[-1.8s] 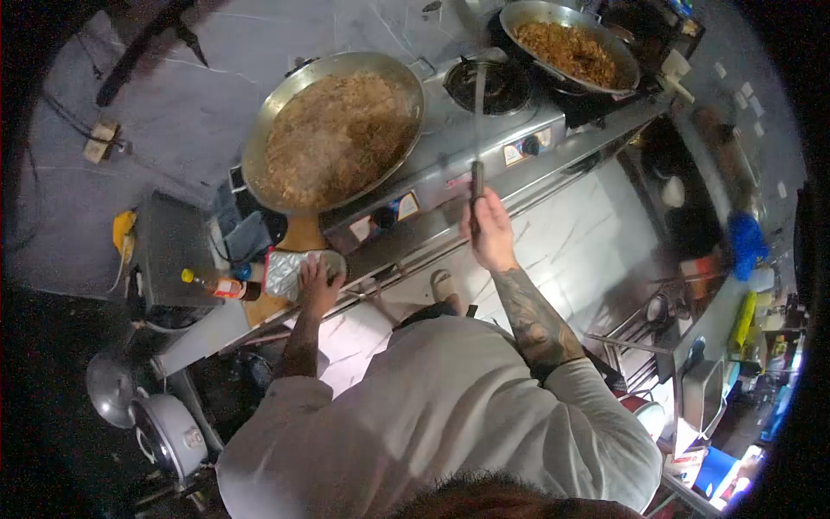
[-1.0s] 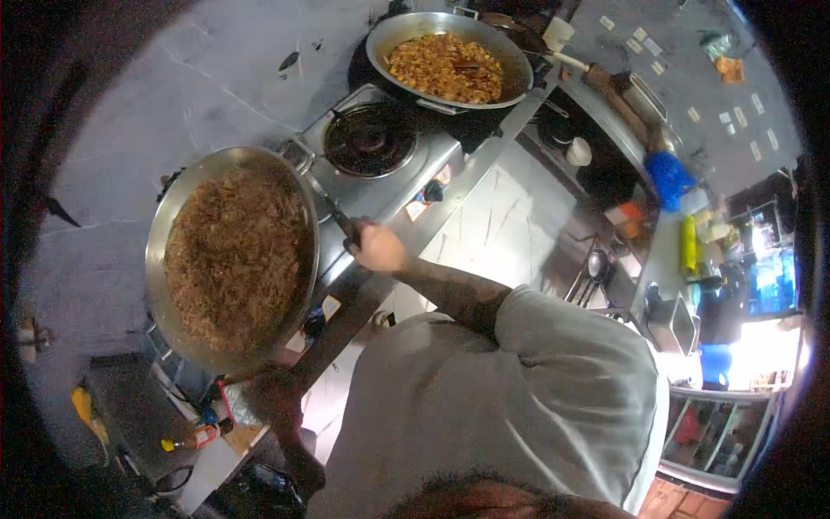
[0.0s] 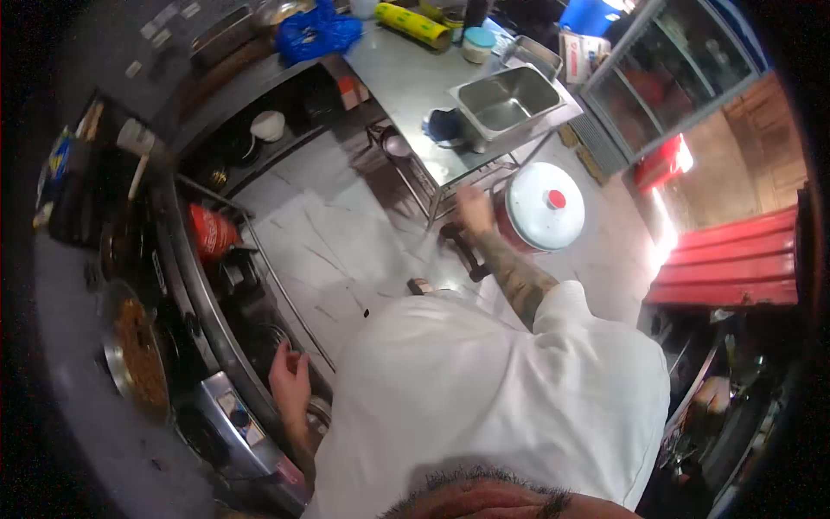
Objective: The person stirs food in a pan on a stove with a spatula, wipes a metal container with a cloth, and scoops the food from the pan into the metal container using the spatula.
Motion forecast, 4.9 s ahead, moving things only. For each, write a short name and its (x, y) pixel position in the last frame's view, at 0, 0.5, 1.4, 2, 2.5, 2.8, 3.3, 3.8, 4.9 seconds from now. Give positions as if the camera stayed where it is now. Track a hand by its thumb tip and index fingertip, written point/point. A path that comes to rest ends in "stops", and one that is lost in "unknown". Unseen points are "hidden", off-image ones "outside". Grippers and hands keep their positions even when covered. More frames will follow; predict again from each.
deep rectangular steel container: (508, 103) (505, 108) (520, 90) (580, 134) (674, 222) (670, 208) (506, 76) (477, 38) (471, 99)
blue, white and black cloth: (444, 126) (444, 126) (453, 122) (459, 120) (457, 119) (459, 120) (375, 71) (463, 46) (485, 132)
left hand: (306, 357)/(290, 342) (337, 220)/(332, 207) (457, 113)/(466, 105) (458, 146)/(461, 131) (446, 112)/(446, 100) (458, 124)/(460, 109) (353, 59)/(380, 53) (450, 53)/(452, 33) (437, 103)/(442, 97)
right hand: (457, 189)/(460, 190) (509, 128)/(512, 135) (533, 142)/(549, 144) (603, 211)/(609, 202) (654, 260)/(656, 243) (648, 244)/(649, 230) (533, 139)/(542, 126) (514, 98)/(524, 97) (455, 138)/(466, 128)

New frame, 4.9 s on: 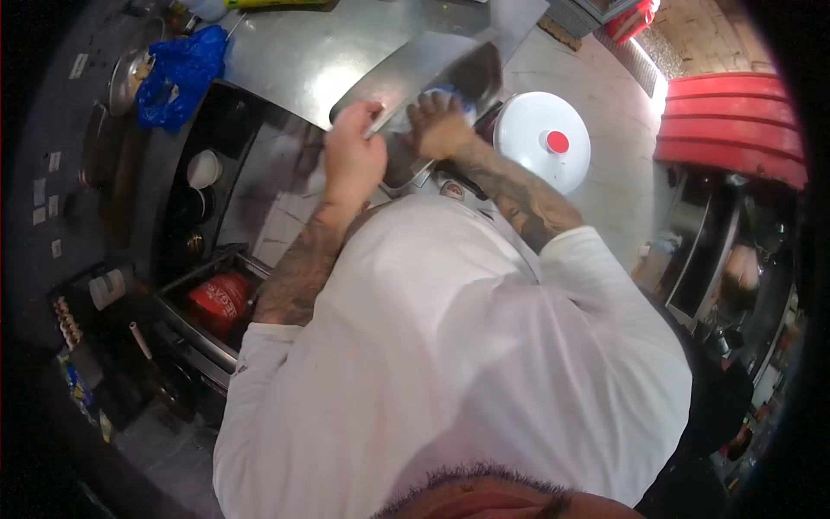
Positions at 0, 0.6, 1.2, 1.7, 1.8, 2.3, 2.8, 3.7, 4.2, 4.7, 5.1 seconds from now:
deep rectangular steel container: (415, 104) (424, 125) (416, 107) (434, 120) (444, 88) (424, 121) (421, 130) (417, 131) (353, 117) (356, 175) (397, 191)
blue, white and black cloth: (444, 104) (404, 160) (431, 108) (400, 108) (394, 108) (447, 62) (439, 98) (443, 96) (599, 98) (414, 119) (441, 191)
left hand: (369, 135)/(371, 114) (352, 159)/(356, 153) (380, 145)/(383, 125) (379, 166)/(390, 127) (371, 158)/(377, 122) (353, 166)/(352, 141) (359, 173)/(360, 150) (346, 171)/(351, 160) (271, 147)/(275, 144) (266, 134)/(274, 124) (313, 134)/(305, 145)
right hand: (410, 134)/(418, 108) (418, 168)/(411, 153) (468, 72)/(443, 63) (476, 56)/(448, 42) (412, 72)/(390, 72) (413, 62)/(426, 49) (409, 131)/(411, 121) (443, 116)/(446, 109) (620, 98)/(616, 88) (463, 154)/(466, 150) (452, 192)/(442, 186)

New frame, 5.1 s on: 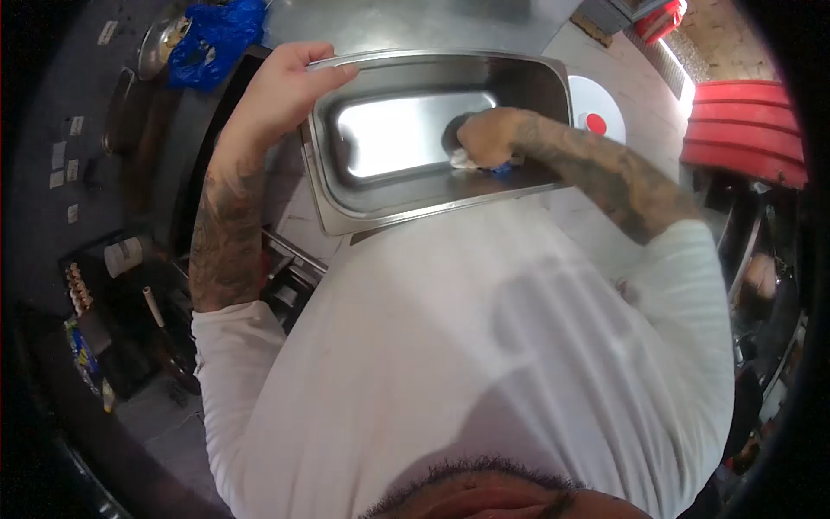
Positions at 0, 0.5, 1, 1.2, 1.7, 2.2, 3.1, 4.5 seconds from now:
deep rectangular steel container: (434, 136) (445, 120) (414, 114) (400, 105) (329, 33) (392, 75) outside outside
blue, white and black cloth: (475, 156) (324, 108) (316, 145) (371, 211) (356, 56) outside hidden outside
left hand: (353, 75)/(343, 87) (298, 34)/(340, 74) (320, 90)/(315, 117) (303, 124)/(307, 127) (295, 137)/(299, 121) (324, 163)/(334, 150) (364, 54)/(371, 50) (356, 88)/(355, 100)
right hand: (485, 156)/(475, 152) (335, 85)/(322, 85) (331, 113)/(321, 121) (384, 200)/(381, 192) (386, 131)/(371, 92) outside (500, 29)/(433, 16) outside

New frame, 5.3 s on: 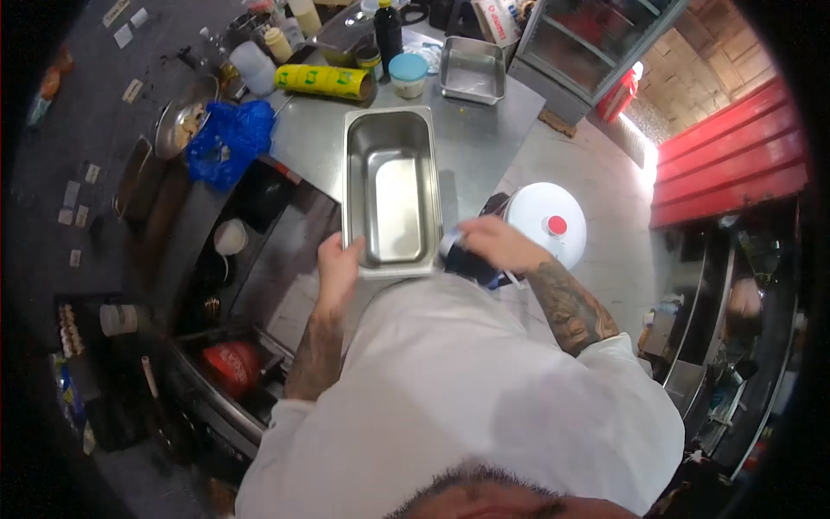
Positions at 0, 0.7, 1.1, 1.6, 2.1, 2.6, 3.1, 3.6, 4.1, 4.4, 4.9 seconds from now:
deep rectangular steel container: (392, 189) (389, 161) (389, 161) (389, 161) (382, 159) (242, 384) outside outside outside outside outside
blue, white and black cloth: (467, 257) (473, 173) (461, 166) hidden hidden hidden hidden hidden hidden hidden hidden
all-steel serving spatula: hidden hidden (257, 503) (257, 503) (257, 503) (257, 503) (257, 503) outside (204, 517) (223, 518) outside
left hand: (365, 242)/(367, 246) (326, 229)/(341, 237) (403, 380)/(407, 399) (339, 375)/(336, 370) (362, 350)/(354, 338) (341, 458)/(328, 457) outside outside outside outside outside
right hand: (471, 242)/(463, 245) (484, 156)/(475, 151) (468, 140)/(473, 128) (401, 115)/(408, 93) (423, 184)/(425, 172) (329, 390)/(299, 369) outside (240, 507)/(234, 500) (167, 484)/(164, 481) (189, 484)/(187, 482) (198, 507)/(198, 512)

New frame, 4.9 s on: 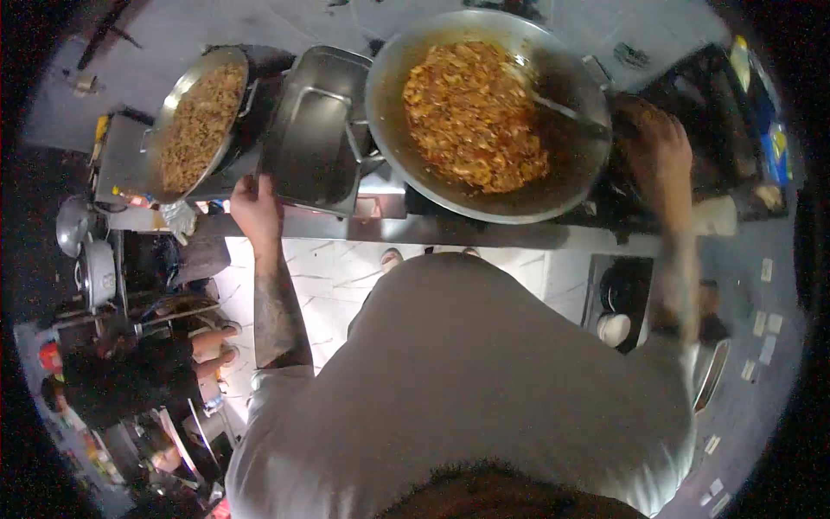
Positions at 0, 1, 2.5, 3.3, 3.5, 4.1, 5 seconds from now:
deep rectangular steel container: (318, 132) (282, 137) (293, 127) (299, 136) (293, 145) (300, 139) (310, 133)
all-steel serving spatula: (560, 109) (560, 109) (560, 109) (519, 63) (519, 63) (528, 63) (529, 113)
left hand: (265, 169)/(264, 175) (236, 191)/(241, 193) (237, 182)/(239, 191) (251, 192)/(255, 195) (248, 208)/(253, 209) (254, 199)/(260, 200) (263, 190)/(268, 191)
right hand: (625, 135)/(622, 112) (339, 130)/(347, 130) (581, 219)/(588, 211) (589, 67)/(587, 50) (593, 56)/(589, 27) (589, 66)/(593, 55) (588, 140)/(592, 134)

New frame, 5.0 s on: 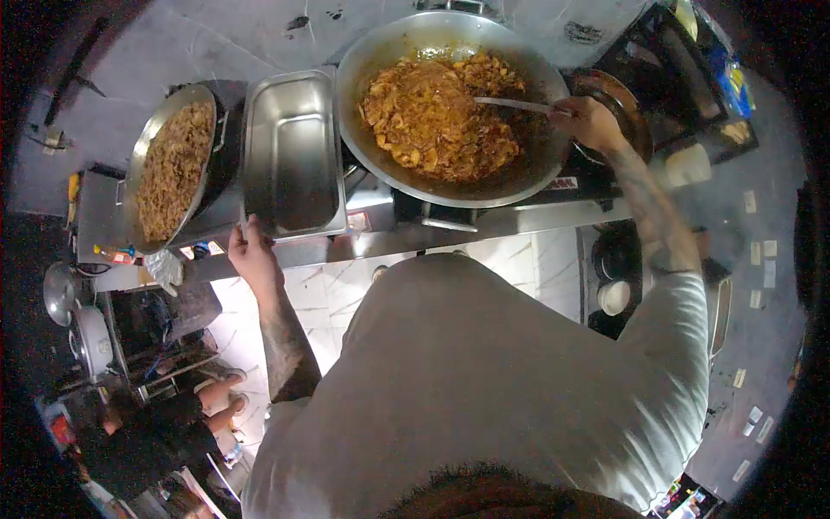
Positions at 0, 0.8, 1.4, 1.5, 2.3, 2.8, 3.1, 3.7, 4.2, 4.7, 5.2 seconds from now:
all-steel serving spatula: (499, 103) (536, 61) (514, 89) (513, 73) (311, 106) (326, 89) (364, 62) (539, 145) (488, 133) (498, 111) (514, 82)
left hand: (255, 219)/(259, 219) (261, 220)/(261, 213) (256, 220)/(254, 209) (259, 219)/(258, 210) (259, 201)/(256, 192) stops
right hand: (560, 117)/(562, 112) (614, 95)/(614, 94) (593, 114)/(593, 110) (593, 95)/(594, 93) (357, 76)/(351, 65) (414, 57)/(400, 43) (462, 68)/(451, 51) (606, 145)/(611, 135) (558, 159)/(562, 148) (578, 141)/(576, 129) (589, 119)/(587, 106)

